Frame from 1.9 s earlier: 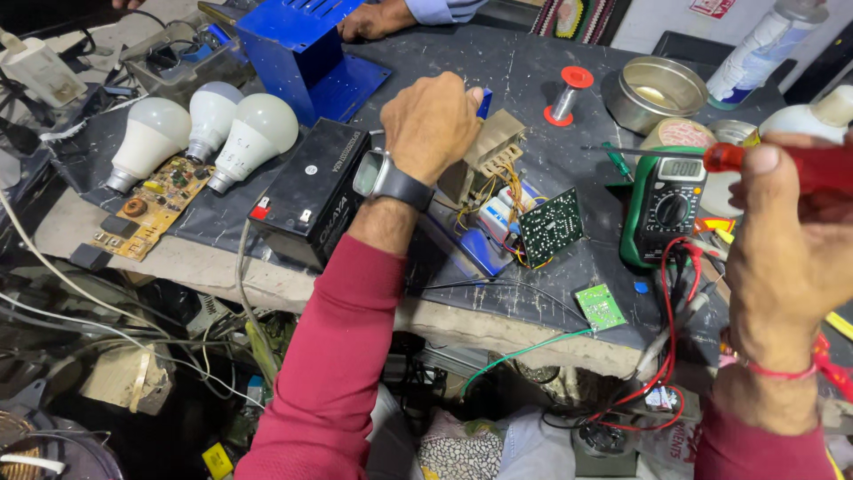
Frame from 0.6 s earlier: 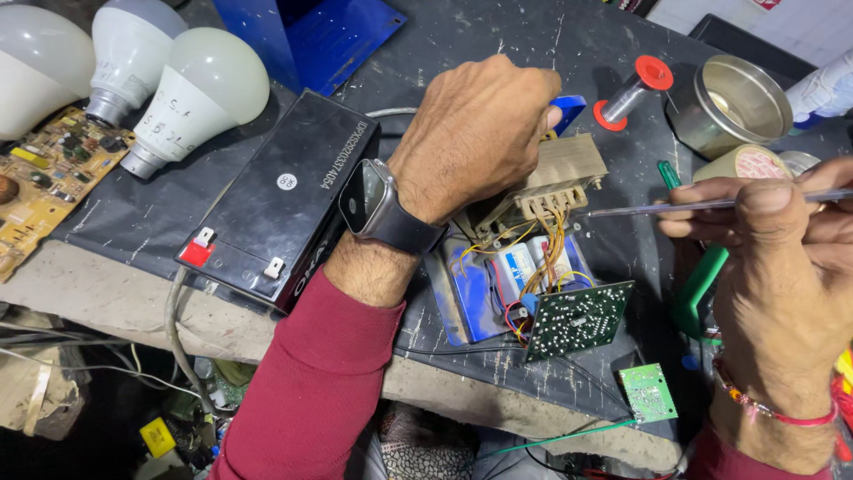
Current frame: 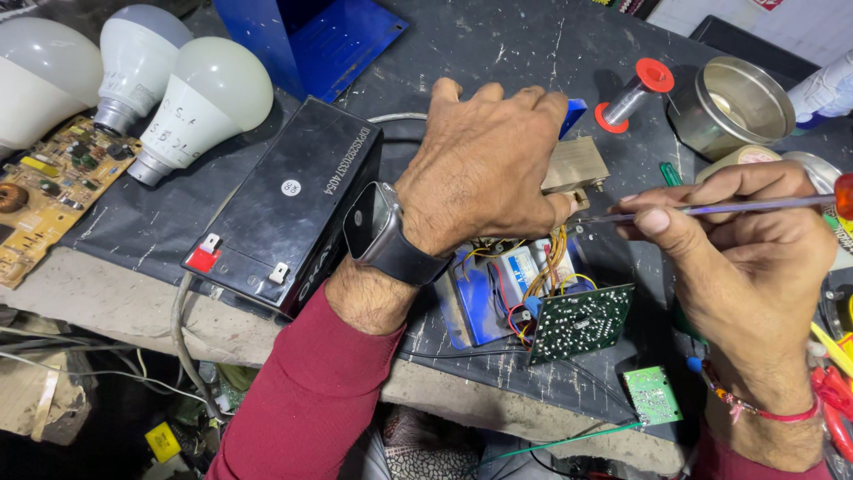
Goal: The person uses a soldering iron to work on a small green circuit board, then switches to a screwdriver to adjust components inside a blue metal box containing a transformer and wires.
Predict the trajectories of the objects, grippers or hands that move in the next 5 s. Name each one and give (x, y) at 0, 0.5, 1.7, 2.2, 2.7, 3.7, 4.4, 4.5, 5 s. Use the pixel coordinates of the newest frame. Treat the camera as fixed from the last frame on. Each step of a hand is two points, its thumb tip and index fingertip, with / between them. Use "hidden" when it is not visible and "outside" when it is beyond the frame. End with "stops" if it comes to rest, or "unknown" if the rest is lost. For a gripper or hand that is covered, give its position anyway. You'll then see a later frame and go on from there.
red-handled screwdriver: (806, 201) (826, 207) (736, 286) (786, 269) (751, 354) (776, 321) (757, 348) (764, 341) (844, 203)
blue metal chassis with transformer and wires: (530, 240) (533, 235) (517, 236) (515, 237) (515, 232) (516, 232) (513, 229) (512, 229) (536, 227)
left hand: (568, 203)/(542, 125) (539, 209)/(557, 108) (548, 203)/(551, 138) (539, 199)/(552, 143) (529, 179)/(555, 140) (526, 150)/(543, 138) (521, 161)/(545, 140) (521, 158)/(544, 140) (571, 115)/(544, 117)
right hand: (650, 205)/(700, 192) (667, 202)/(718, 193) (604, 251)/(630, 243) (641, 240)/(680, 243) (605, 264)/(628, 276) (614, 256)/(656, 274) (603, 260)/(625, 266) (606, 266)/(642, 267) (709, 196)/(748, 199)

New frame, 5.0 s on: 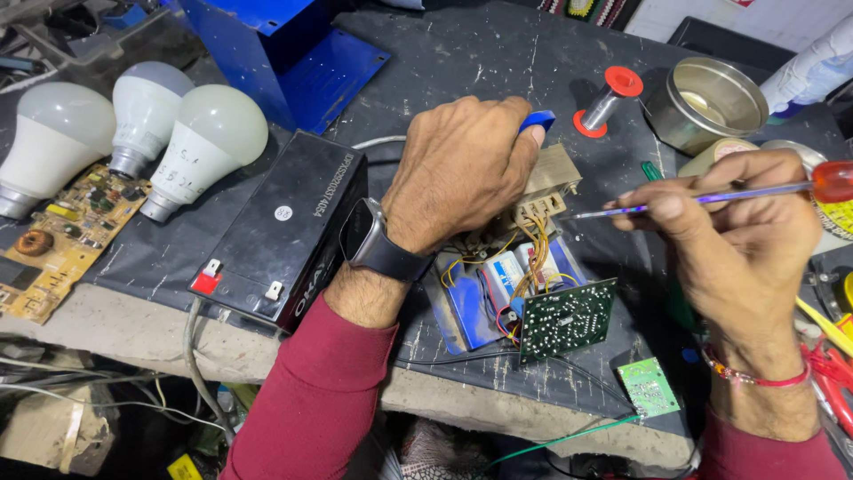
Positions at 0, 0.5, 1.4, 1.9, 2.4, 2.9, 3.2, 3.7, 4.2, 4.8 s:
red-handled screwdriver: (793, 188) (781, 180) (753, 165) (734, 186) (694, 165) (683, 139) (694, 153) (692, 146) (698, 150) (683, 160)
blue metal chassis with transformer and wires: (517, 233) (518, 223) stops
left hand: (537, 128)/(515, 131) (539, 116)/(519, 118) (541, 113)/(534, 87) (541, 107)/(532, 100) (544, 105)/(535, 101) (547, 110)/(537, 108) (548, 109)/(538, 105) (538, 110)/(532, 108) stops
right hand: (669, 191)/(709, 191) (650, 189)/(685, 187) (637, 190)/(659, 201) (644, 186)/(641, 190) (611, 180)/(615, 181) (602, 171)/(615, 169) (604, 177)/(621, 174) (604, 181)/(625, 178) (613, 176)/(630, 176) (601, 185)/(617, 182)

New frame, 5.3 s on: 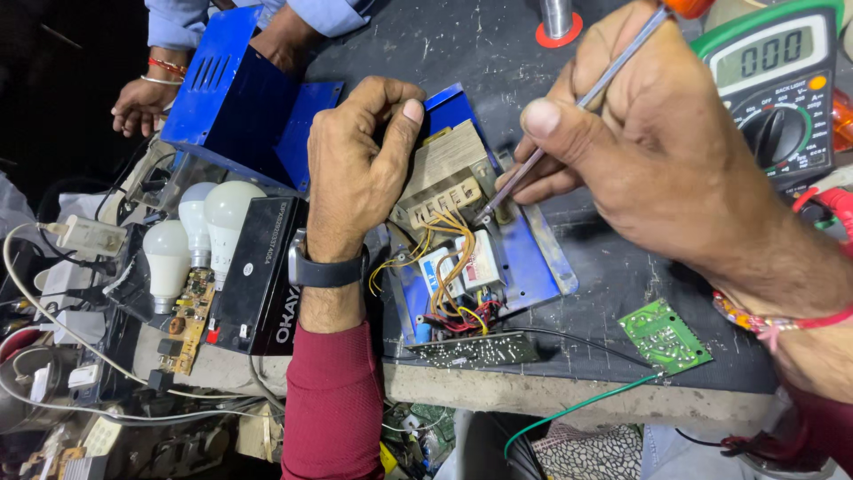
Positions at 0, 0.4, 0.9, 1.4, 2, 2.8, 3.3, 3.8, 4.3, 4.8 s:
red-handled screwdriver: (646, 32) (618, 56) (606, 78) (634, 74) (653, 53) (629, 61) (625, 70) (635, 65) (639, 65) (617, 75)
blue metal chassis with transformer and wires: (456, 211) (453, 219) (456, 205) (476, 200) (495, 191) (477, 187) (482, 186) (479, 190) (478, 189) (472, 189)
left hand: (416, 105)/(415, 101) (433, 132)/(425, 105) (452, 252)/(448, 119) (445, 236)/(480, 184) (456, 236)/(485, 215) (446, 229)/(469, 213) (457, 231)/(488, 209) (457, 241)/(483, 218) (451, 243)/(483, 220) (447, 238)/(478, 219)
right hand: (545, 117)/(584, 101) (522, 133)/(554, 111) (515, 160)/(547, 142) (528, 147)/(550, 132) (545, 126)/(569, 123) (527, 145)/(543, 139) (534, 165)/(544, 151) (537, 143)/(552, 141) (535, 140)/(556, 128) (521, 155)/(540, 143)

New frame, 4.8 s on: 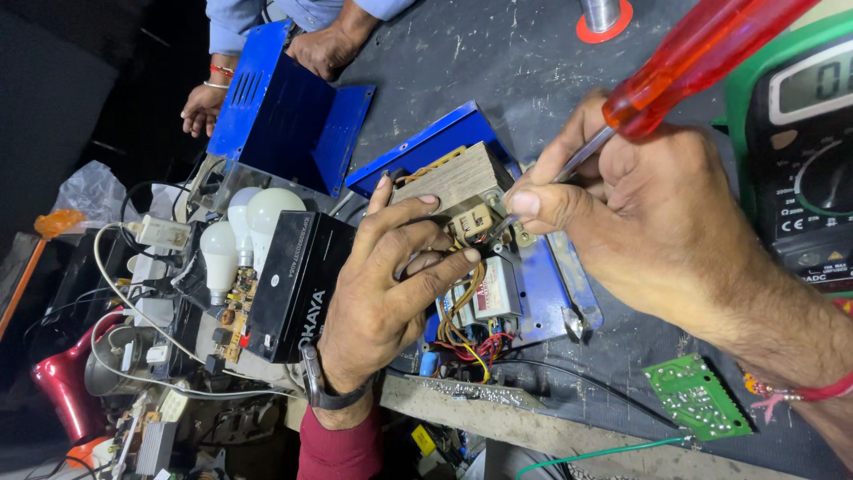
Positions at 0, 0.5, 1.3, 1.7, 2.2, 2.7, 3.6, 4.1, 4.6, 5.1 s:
red-handled screwdriver: (630, 112) (634, 109) (663, 52) (630, 95) (611, 173) (621, 142) (635, 107) (625, 131) (627, 131) (652, 113)
blue metal chassis with transformer and wires: (473, 224) (471, 223) (475, 226) (475, 224) (469, 228) (470, 226) (471, 226) (446, 248) stops
left hand: (447, 274)/(477, 258) (443, 271)/(475, 254) (430, 250)/(470, 252) (429, 249)/(472, 252) (428, 253)/(467, 256) (423, 251)/(464, 258) (447, 266)/(447, 248) (374, 265)/(387, 254) (369, 267)/(374, 254) (437, 290)/(391, 277)
right hand: (519, 197)/(542, 184) (521, 189)/(551, 175) (543, 153)/(567, 154) (528, 180)/(548, 182) (504, 220)/(526, 213) (509, 206)/(533, 202) (518, 191)/(544, 175) (517, 200)/(540, 184) (522, 201)/(545, 183) (544, 177)/(560, 163)

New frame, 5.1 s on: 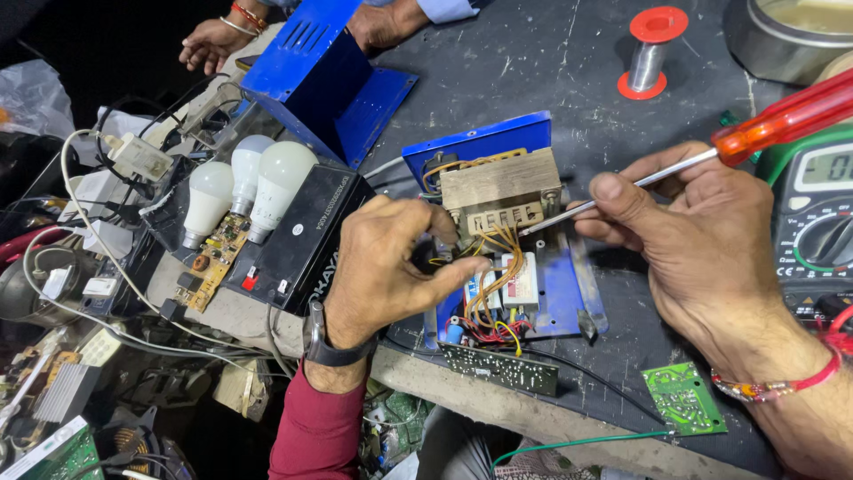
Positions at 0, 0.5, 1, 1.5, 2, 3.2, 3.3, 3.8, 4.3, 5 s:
red-handled screwdriver: (729, 145) (710, 166) (727, 144) (754, 149) (750, 142) (752, 131) (754, 132) (725, 144) (743, 150) (748, 151)
left hand: (477, 264)/(440, 240) (463, 259)/(450, 249) (457, 224)/(449, 216) (464, 223)/(451, 220) (462, 225)/(448, 223) (469, 245)/(451, 244) (470, 245)/(452, 242) (474, 243)/(459, 240) (473, 246)/(450, 247) (472, 248)/(451, 246)
right hand: (610, 180)/(625, 172) (600, 199)/(608, 194) (610, 179)/(614, 181) (626, 178)/(629, 177) (625, 177)/(630, 173) (630, 172)/(634, 172) (629, 167)/(633, 168) (607, 178)/(615, 175) (614, 182)/(622, 179) (619, 181)/(632, 173)

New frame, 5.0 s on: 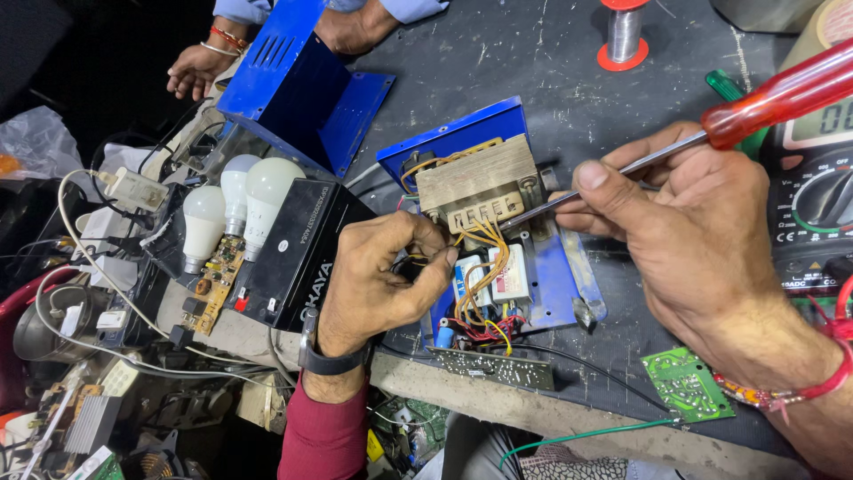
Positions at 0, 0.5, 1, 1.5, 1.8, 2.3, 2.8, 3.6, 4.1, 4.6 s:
red-handled screwdriver: (720, 127) (677, 143) (641, 188) (674, 141) (705, 138) (716, 137) (721, 158) (695, 165) (721, 154) (709, 165)
left hand: (451, 251)/(428, 252) (452, 254)/(430, 253) (472, 262)/(434, 246) (465, 254)/(464, 221) (448, 264)/(446, 222) (453, 247)/(437, 220) (447, 246)/(436, 216) (449, 241)/(442, 217) (452, 238)/(446, 219) (461, 244)/(451, 228)
right hand: (591, 170)/(606, 160) (566, 184)/(575, 178) (544, 209)/(548, 214) (608, 137)/(592, 168) (625, 143)/(617, 163) (591, 181)/(607, 181) (592, 191)/(610, 187) (580, 199)/(595, 193) (598, 184)/(614, 183) (589, 192)/(604, 190)

